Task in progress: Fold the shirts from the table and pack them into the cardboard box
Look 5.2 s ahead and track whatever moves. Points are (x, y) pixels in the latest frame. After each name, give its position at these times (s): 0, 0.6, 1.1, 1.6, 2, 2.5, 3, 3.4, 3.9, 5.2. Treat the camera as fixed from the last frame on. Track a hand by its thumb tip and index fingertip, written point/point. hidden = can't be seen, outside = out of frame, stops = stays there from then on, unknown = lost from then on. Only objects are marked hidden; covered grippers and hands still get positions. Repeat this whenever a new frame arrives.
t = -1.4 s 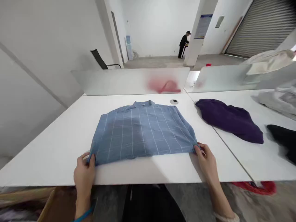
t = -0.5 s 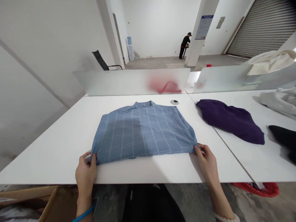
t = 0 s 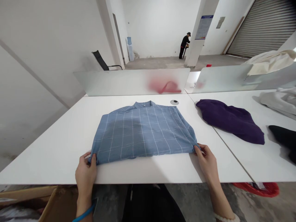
blue checked shirt: (143, 132) (143, 132) (149, 139) (162, 150) (164, 151) (142, 141) (134, 146) (132, 154) (129, 167) outside
left hand: (95, 154)/(91, 153) (105, 159)/(100, 153) (189, 170)/(190, 156) (217, 191)/(217, 174) (165, 155)/(162, 144) (95, 158)/(107, 147) (88, 164)/(103, 164) (105, 178)/(101, 178) (97, 196)/(105, 190) outside
right hand: (195, 146)/(195, 148) (197, 146)/(197, 147) (211, 165)/(209, 166) (218, 185)/(207, 174) (201, 173)/(211, 164) (125, 177)/(112, 167) (115, 178)/(106, 167) (133, 177)/(125, 171) (141, 133)/(143, 135) outside

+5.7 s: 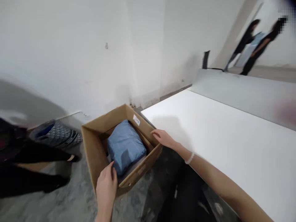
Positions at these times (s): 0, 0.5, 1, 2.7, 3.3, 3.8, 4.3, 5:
purple long-sleeved shirt: hidden hidden hidden outside outside outside (295, 208) (263, 174)
left hand: (115, 169)/(115, 163) (199, 170)/(203, 167) (280, 204)/(293, 210) unknown
right hand: (154, 134)/(150, 134) outside unknown

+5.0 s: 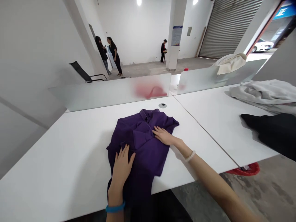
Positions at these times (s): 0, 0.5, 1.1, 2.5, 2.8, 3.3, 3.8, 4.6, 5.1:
purple long-sleeved shirt: (141, 147) (138, 147) (153, 154) (149, 150) (150, 150) (149, 151) (150, 152) (152, 154) (149, 153)
left hand: (133, 154)/(130, 146) (141, 179)/(144, 167) (138, 173)/(140, 164) (156, 167)/(156, 154) (159, 167)/(163, 155) (153, 170)/(160, 161) (152, 169)/(160, 158) (145, 155)/(149, 152) (72, 187)/(68, 183)
right hand: (155, 136)/(152, 131) (150, 166)/(140, 155) (228, 160)/(228, 162) (187, 163)/(178, 154) (186, 174)/(172, 160) (195, 177)/(177, 161) (173, 218)/(168, 205) (194, 182)/(192, 181) (219, 158)/(215, 157)

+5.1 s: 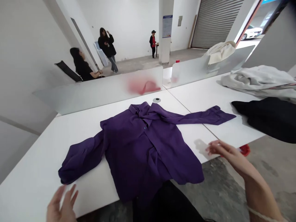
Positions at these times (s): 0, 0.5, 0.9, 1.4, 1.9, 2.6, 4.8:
purple long-sleeved shirt: (146, 148) (148, 147) (151, 163) (145, 148) (144, 150) (144, 144) (150, 149)
left hand: (70, 190)/(65, 186) (151, 184)/(151, 169) (140, 219)/(145, 207) (139, 169)/(137, 159) (141, 174)/(138, 159) (158, 160)/(159, 158) unknown
right hand: (211, 145)/(207, 145) (197, 187)/(191, 182) (233, 217)/(229, 217) (155, 146)/(150, 145) (137, 113)/(135, 110) (141, 101)/(138, 99) (151, 103)/(147, 98)

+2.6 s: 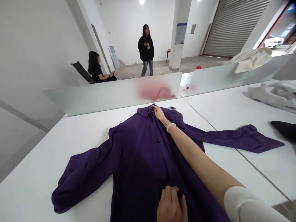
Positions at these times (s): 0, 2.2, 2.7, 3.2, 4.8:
purple long-sleeved shirt: (155, 162) (161, 167) (151, 163) (153, 162) (158, 168)
right hand: (155, 109)/(151, 105) (166, 112)/(162, 106) (253, 141)/(243, 135) outside (176, 210)/(177, 206)

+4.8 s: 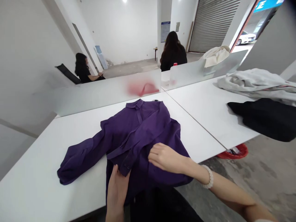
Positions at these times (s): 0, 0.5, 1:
left hand: (117, 163)/(122, 156) (125, 151)/(108, 141) (128, 158)/(109, 150)
right hand: (149, 162)/(152, 163) (156, 144)/(150, 140) (168, 117)/(164, 114)

